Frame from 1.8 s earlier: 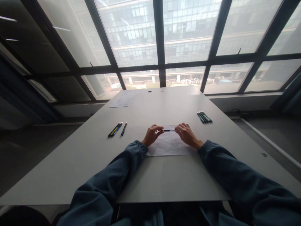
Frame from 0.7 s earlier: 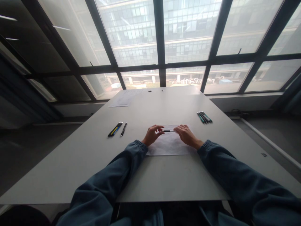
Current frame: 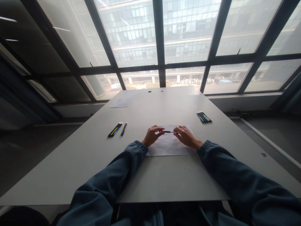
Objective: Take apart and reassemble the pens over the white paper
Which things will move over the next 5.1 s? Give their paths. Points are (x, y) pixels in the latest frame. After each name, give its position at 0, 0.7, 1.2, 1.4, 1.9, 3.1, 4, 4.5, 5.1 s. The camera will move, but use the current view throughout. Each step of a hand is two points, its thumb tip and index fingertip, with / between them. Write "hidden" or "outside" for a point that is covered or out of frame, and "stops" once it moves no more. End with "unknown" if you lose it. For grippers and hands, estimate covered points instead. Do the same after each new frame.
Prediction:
left hand: (164, 133)/(165, 129) (161, 128)/(160, 136) (164, 131)/(163, 133) (164, 131)/(163, 131) (161, 129)/(160, 136) (165, 133)/(163, 130) (164, 131)/(163, 132) (164, 132)/(162, 136) (161, 129)/(162, 131)
right hand: (174, 134)/(174, 133) (174, 133)/(174, 134) (174, 133)/(174, 134) (174, 133)/(174, 134) (174, 133)/(174, 134) (174, 134)/(174, 134) (174, 133)/(174, 134) (174, 134)/(174, 135) (178, 127)/(176, 126)

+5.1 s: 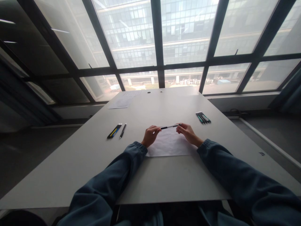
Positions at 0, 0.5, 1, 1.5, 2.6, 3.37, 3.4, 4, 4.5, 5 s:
black and white pen: (170, 127) (183, 130) (186, 130) (184, 123) (177, 127) (184, 125) (184, 126) (173, 131) (170, 128) (183, 116)
white sheet of paper: (168, 142) (168, 142) (168, 142) (174, 142) (177, 141) stops
left hand: (161, 129)/(162, 132) (161, 130)/(163, 135) (160, 132)/(162, 132) (166, 141)/(166, 134) (169, 143)/(169, 131) (168, 144)/(168, 131) (168, 144)/(168, 131) (170, 144)/(174, 137) (169, 142)/(171, 136) (168, 139)/(171, 131)
right hand: (177, 127)/(175, 126) (185, 120)/(185, 125) (189, 118)/(189, 125) (190, 117)/(182, 121) (171, 131)/(172, 132) (176, 124)/(175, 125) (176, 123)/(175, 124) (174, 134)/(168, 126) (171, 130)/(168, 129) (182, 116)/(182, 115)

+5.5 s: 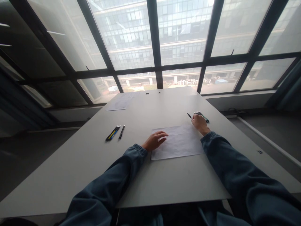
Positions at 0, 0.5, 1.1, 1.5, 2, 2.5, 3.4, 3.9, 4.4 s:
left hand: (166, 139)/(169, 137) (166, 138)/(169, 137) (165, 138)/(168, 138) (166, 139)/(169, 140) (164, 137)/(167, 134) (164, 140)/(165, 134) (156, 132)/(158, 129) (125, 128)/(124, 127) (120, 131)/(118, 129)
right hand: (192, 120)/(193, 120) (191, 121)/(195, 121) (197, 127)/(197, 126) (198, 124)/(202, 122) (193, 119)/(196, 120) (175, 131)/(171, 126) (174, 135)/(171, 129) stops

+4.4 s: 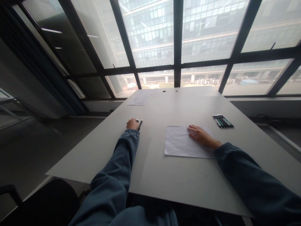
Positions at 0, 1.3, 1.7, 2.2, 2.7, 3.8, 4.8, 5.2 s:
yellow and black pen: hidden (177, 123) (184, 125) stops
left hand: (138, 123)/(137, 122) (173, 119)/(169, 113) (177, 125)/(172, 125) (174, 126)/(174, 123) stops
right hand: (190, 135)/(187, 129) (190, 128)/(188, 124) (190, 126)/(188, 126) (192, 125)/(192, 124) (195, 124)/(195, 123) stops

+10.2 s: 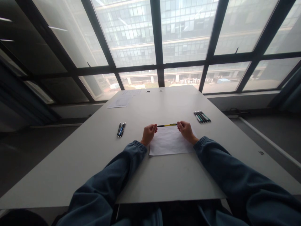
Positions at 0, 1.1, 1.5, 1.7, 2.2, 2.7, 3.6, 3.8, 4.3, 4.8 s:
left hand: (157, 124)/(157, 131) (157, 125)/(158, 129) (158, 126)/(158, 126) (158, 126)/(158, 128) (157, 125)/(155, 132) (156, 125)/(154, 132) (158, 125)/(157, 123) (158, 126)/(158, 125) (157, 125)/(157, 128) (154, 123)/(158, 124)
right hand: (177, 122)/(178, 129) (177, 122)/(178, 128) (175, 123)/(175, 123) (174, 125)/(174, 125) (174, 125)/(174, 128) (173, 126)/(173, 128) (174, 125)/(174, 126) stops

